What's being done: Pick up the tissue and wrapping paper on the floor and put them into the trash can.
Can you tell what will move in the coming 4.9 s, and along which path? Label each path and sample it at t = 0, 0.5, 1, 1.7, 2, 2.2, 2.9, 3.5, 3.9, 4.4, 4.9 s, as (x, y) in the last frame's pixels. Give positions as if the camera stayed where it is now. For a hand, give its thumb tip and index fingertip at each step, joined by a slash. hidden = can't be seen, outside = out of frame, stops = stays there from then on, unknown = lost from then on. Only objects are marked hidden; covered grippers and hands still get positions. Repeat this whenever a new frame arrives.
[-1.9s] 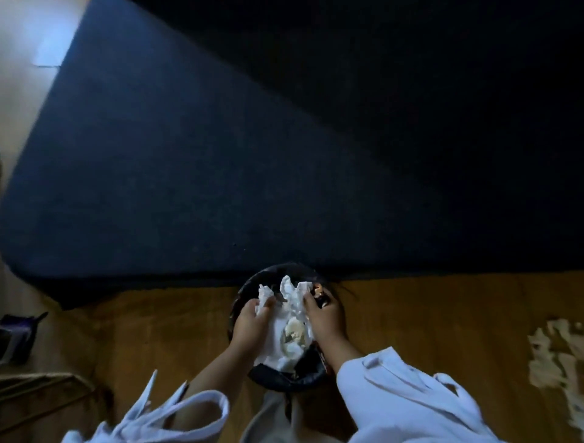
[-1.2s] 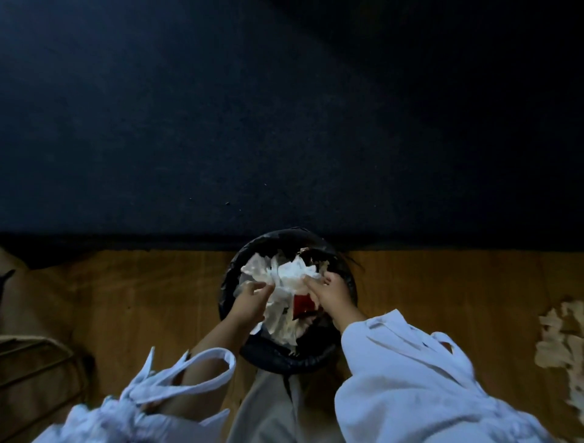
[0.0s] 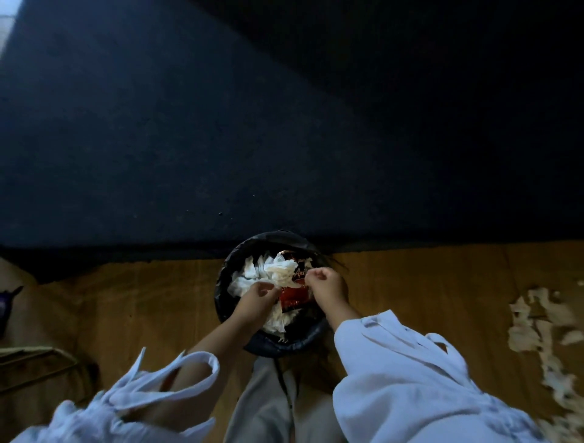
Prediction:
bunch of torn white tissue strips: (566, 425) (566, 425) (566, 425) (566, 425) (566, 425) (566, 425) (566, 425) (561, 431) outside (560, 442) outside
left hand: (279, 286)/(273, 286) (414, 372)/(400, 364) outside outside outside outside outside outside/(571, 431) outside outside outside
right hand: (309, 275)/(307, 275) (466, 378)/(451, 366) outside outside outside outside outside outside outside outside outside

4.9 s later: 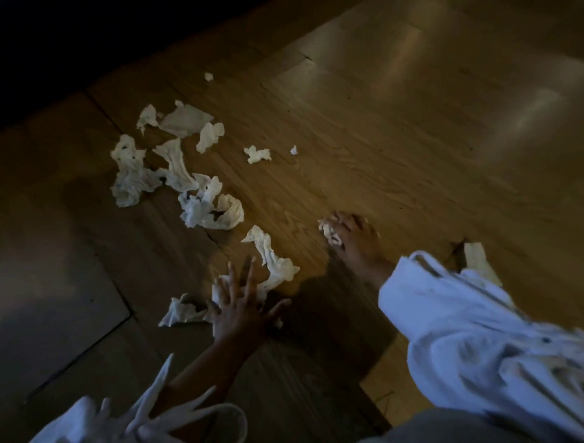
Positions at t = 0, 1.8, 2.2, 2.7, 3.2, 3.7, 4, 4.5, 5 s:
bunch of torn white tissue strips: (255, 279) (186, 315) (193, 331) (183, 244) hidden hidden hidden hidden hidden
bunch of tissue scraps with flat napkin: (330, 234) (359, 273) (337, 291) (288, 229) outside hidden hidden hidden hidden
left hand: (289, 301)/(253, 255) (226, 307)/(234, 287) (240, 380)/(246, 347) (199, 225)/(204, 227) unknown
right hand: (332, 240)/(327, 220) (356, 268)/(362, 259) (327, 279)/(329, 267) (274, 207)/(280, 213) outside unknown

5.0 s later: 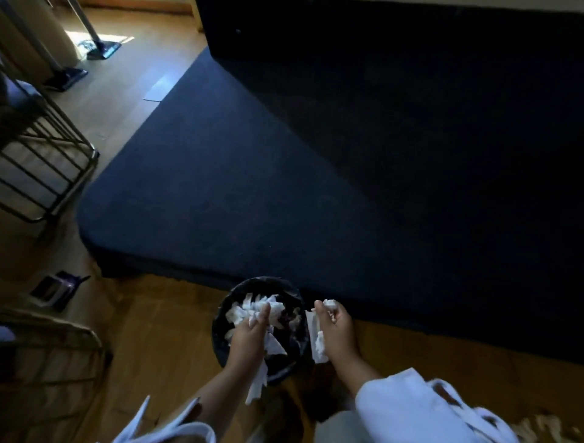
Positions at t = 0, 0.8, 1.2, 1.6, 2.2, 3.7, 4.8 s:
bunch of torn white tissue strips: (263, 340) (250, 322) (252, 337) hidden hidden hidden hidden
bunch of tissue scraps with flat napkin: (321, 327) (276, 322) (287, 333) hidden hidden hidden hidden
left hand: (268, 303)/(275, 314) (255, 308)/(247, 309) (279, 303)/(268, 296) (429, 396)/(403, 350) outside outside outside
right hand: (315, 302)/(318, 313) (272, 302)/(278, 308) (307, 310)/(308, 306) (454, 429)/(455, 396) unknown

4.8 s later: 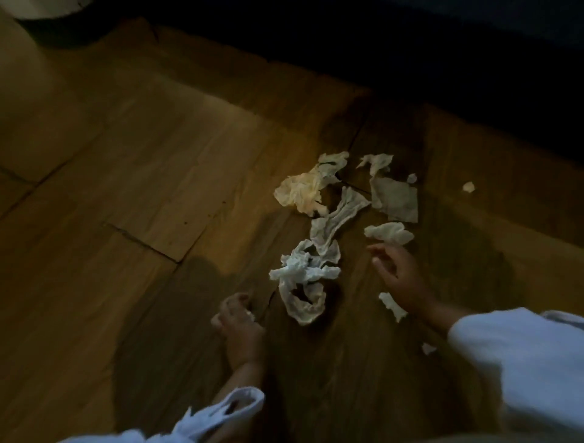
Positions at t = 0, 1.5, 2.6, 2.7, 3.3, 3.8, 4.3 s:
large bunch of crumpled white tissues: (312, 237) (323, 208) (333, 207) (338, 212) (275, 218) (264, 215) (240, 210)
small bunch of white tissue pieces: (394, 201) (386, 199) (381, 240) (375, 244) (377, 153) (343, 153) (325, 190)
left hand: (250, 316)/(246, 294) (325, 203)/(331, 219) (350, 220)/(331, 188) (345, 232)/(335, 198) (275, 211)/(271, 205) (259, 202)/(257, 197) (238, 189)/(235, 184)
right hand: (370, 255)/(363, 246) (380, 175)/(400, 170) (381, 227)/(385, 206) (371, 245)/(370, 224) (380, 144)/(386, 136) (342, 136)/(347, 137) (319, 179)/(324, 180)

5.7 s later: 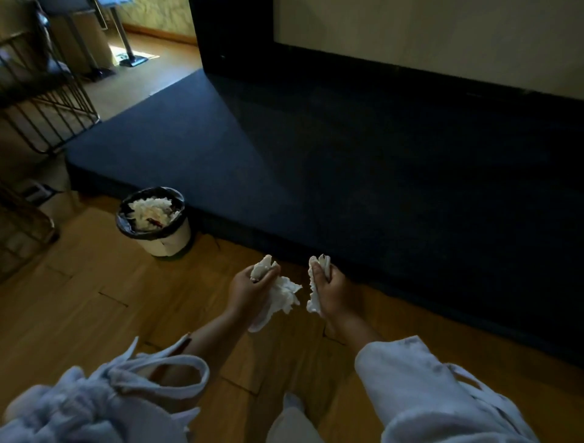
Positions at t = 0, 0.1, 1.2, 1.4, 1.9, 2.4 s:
large bunch of crumpled white tissues: (274, 290) (268, 269) (126, 161) (127, 164) (139, 202) (138, 208)
small bunch of white tissue pieces: (318, 281) (308, 263) (166, 168) (154, 166) (159, 204) (156, 211)
left hand: (277, 267)/(278, 273) (269, 249)/(270, 254) (129, 147)/(133, 154) (129, 147)/(132, 159) (140, 190)/(136, 196) (140, 197)/(138, 202)
right hand: (314, 260)/(309, 266) (305, 244)/(301, 250) (163, 156)/(162, 165) (153, 154)/(152, 161) (155, 195)/(163, 200) (160, 201)/(168, 204)

